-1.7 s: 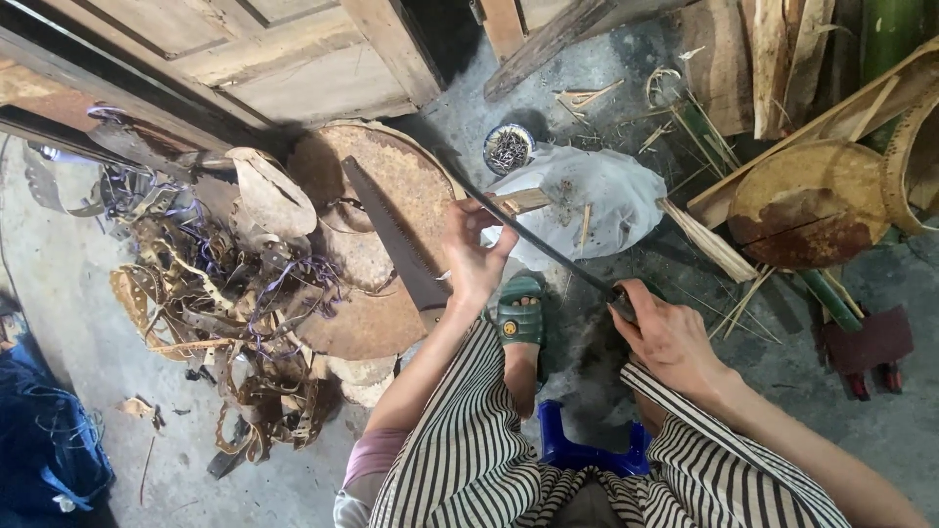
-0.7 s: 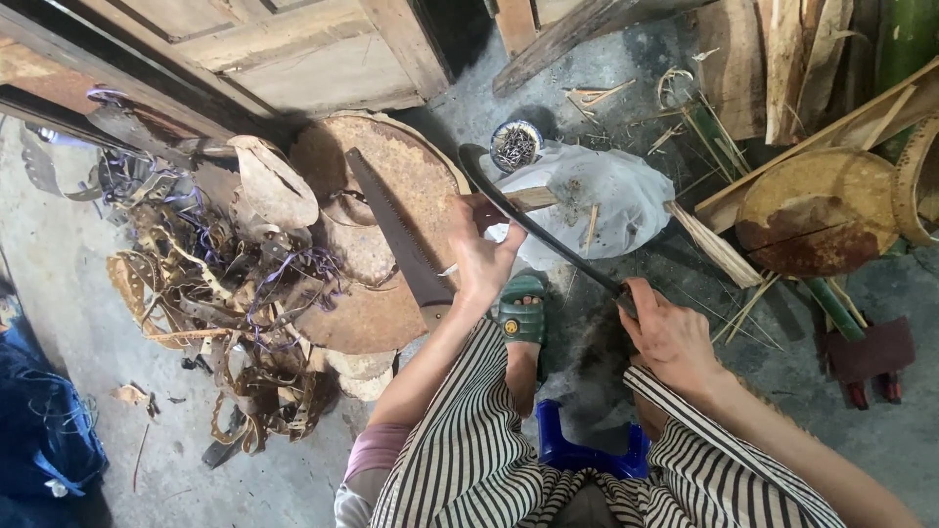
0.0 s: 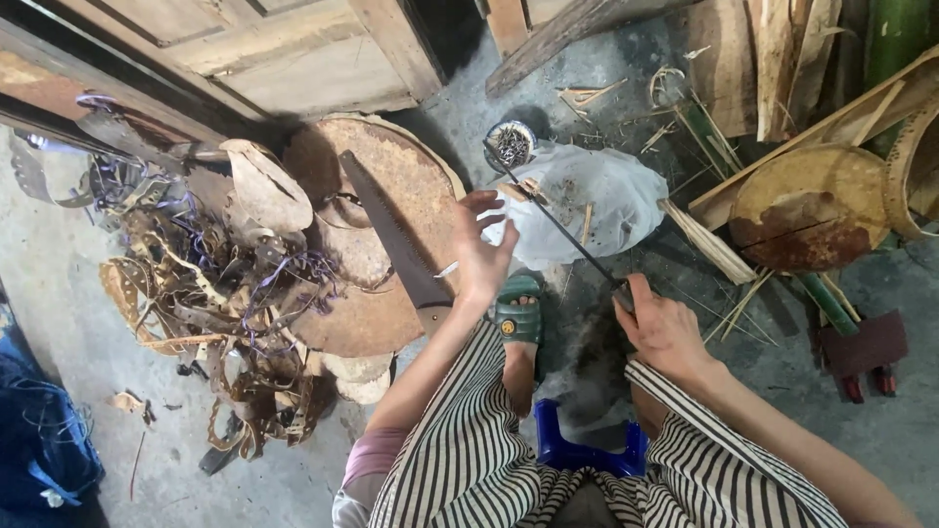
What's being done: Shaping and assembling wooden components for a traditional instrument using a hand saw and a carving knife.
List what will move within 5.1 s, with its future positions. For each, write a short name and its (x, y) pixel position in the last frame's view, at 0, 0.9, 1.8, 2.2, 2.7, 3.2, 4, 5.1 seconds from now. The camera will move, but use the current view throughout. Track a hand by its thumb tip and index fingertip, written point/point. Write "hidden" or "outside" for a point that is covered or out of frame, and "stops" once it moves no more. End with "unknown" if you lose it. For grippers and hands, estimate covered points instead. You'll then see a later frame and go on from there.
curved machete knife: (574, 242) (830, 164) (560, 218) (564, 217) (564, 215) (567, 214) (571, 213) (581, 218)
flat split wood piece: (514, 192) (443, 184) (516, 179) (511, 171) (514, 170) (519, 174) (524, 174) (529, 174)
left hand: (514, 221)/(489, 193) (469, 227)/(465, 205) (538, 195)/(524, 194) (531, 192)/(518, 191) (530, 193)/(518, 192) (532, 190)/(519, 190) (533, 189)/(520, 184) (533, 194)/(523, 183)
right hand: (616, 307)/(634, 284) (725, 312)/(747, 274) (599, 292)/(619, 276) (604, 293)/(625, 278) (601, 293)/(622, 276) (601, 295)/(623, 282) (603, 295)/(622, 285) (614, 296)/(639, 279)

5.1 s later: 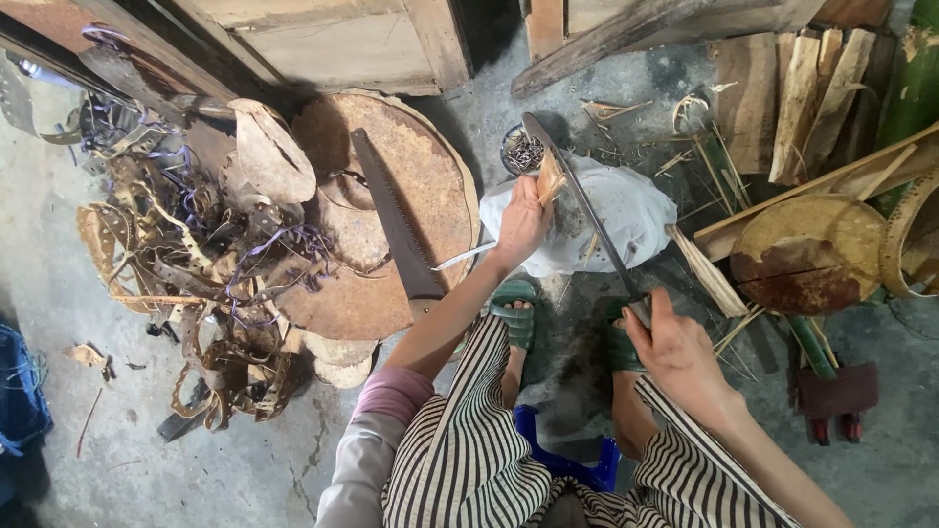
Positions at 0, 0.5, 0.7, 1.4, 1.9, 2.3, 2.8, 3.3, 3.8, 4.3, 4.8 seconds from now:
curved machete knife: (600, 233) (599, 233) (601, 234) (608, 212) (604, 226) (605, 225) (598, 244) (594, 254) (594, 243) (596, 237) (599, 238)
left hand: (549, 201)/(542, 189) (547, 209)/(542, 191) (552, 211)/(545, 192) (557, 208)/(547, 182) (561, 206)/(550, 183) (558, 212)/(547, 184) (561, 210)/(544, 173) (558, 222)/(541, 181) (560, 217)/(546, 183) (560, 208)/(547, 177) (564, 203)/(547, 185)
right hand: (623, 316)/(648, 302) (630, 309)/(654, 302) (625, 305)/(654, 296) (636, 294)/(658, 280) (631, 296)/(650, 279) (629, 307)/(652, 291) (630, 310)/(649, 293) (624, 315)/(644, 296) (616, 312)/(641, 294) (622, 310)/(645, 300) (624, 295)/(647, 282)

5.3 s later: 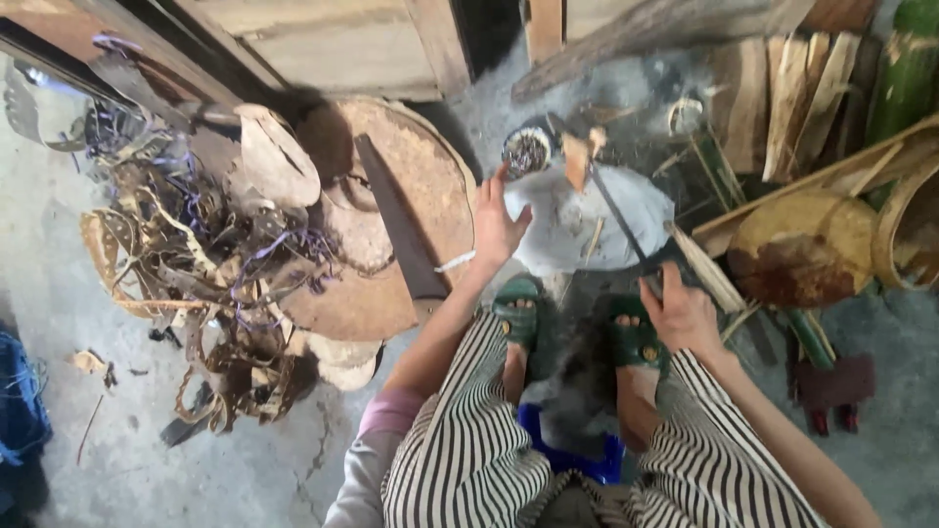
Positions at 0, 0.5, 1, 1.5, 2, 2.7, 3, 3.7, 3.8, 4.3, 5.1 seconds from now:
curved machete knife: (619, 220) (621, 216) (585, 233) (577, 239) (576, 243) (576, 244) (588, 233) (608, 243) (615, 240) (729, 219) (608, 220)
flat split wood piece: (577, 160) (581, 148) (551, 164) (559, 171) (554, 176) (568, 171) (541, 165) (555, 175) (562, 171) (572, 203) (551, 191)
left hand: (528, 208)/(506, 160) (518, 194)/(520, 174) (539, 170)/(527, 138) (522, 170)/(522, 157) (520, 176)/(515, 162) (499, 221)/(476, 188) (501, 206)/(483, 165) (519, 240)/(495, 222) (543, 245)/(517, 229) (541, 266)/(551, 255) (518, 209)/(517, 213)
right hand: (644, 279)/(660, 268) (639, 281)/(661, 275) (610, 295)/(637, 284) (608, 304)/(629, 280) (613, 310)/(629, 285) (627, 307)/(642, 287) (621, 305)/(628, 291) (648, 343)/(639, 363) (650, 341)/(639, 364) (718, 339)/(709, 332) (632, 275)/(647, 276)

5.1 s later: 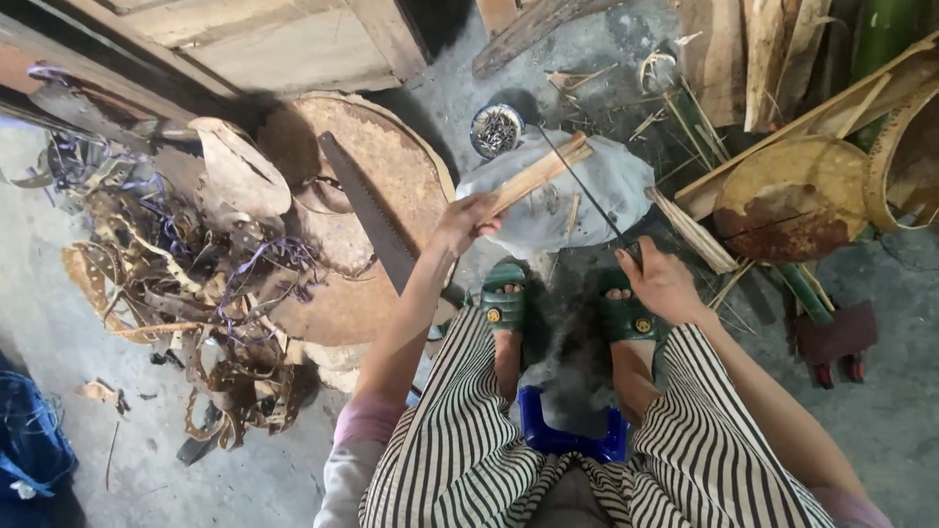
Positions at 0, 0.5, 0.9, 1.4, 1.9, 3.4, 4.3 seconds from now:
left hand: (499, 200)/(500, 203) (506, 154)/(514, 163) (510, 172)/(506, 167) (508, 187)/(505, 184) (512, 201)/(505, 193) (508, 212)/(499, 202) (533, 184)/(522, 165)
right hand: (622, 255)/(640, 254) (615, 269)/(637, 263) (620, 272)/(636, 257) (627, 262)/(639, 257) (622, 276)/(636, 262) (610, 266)/(634, 258) (602, 271)/(614, 277)

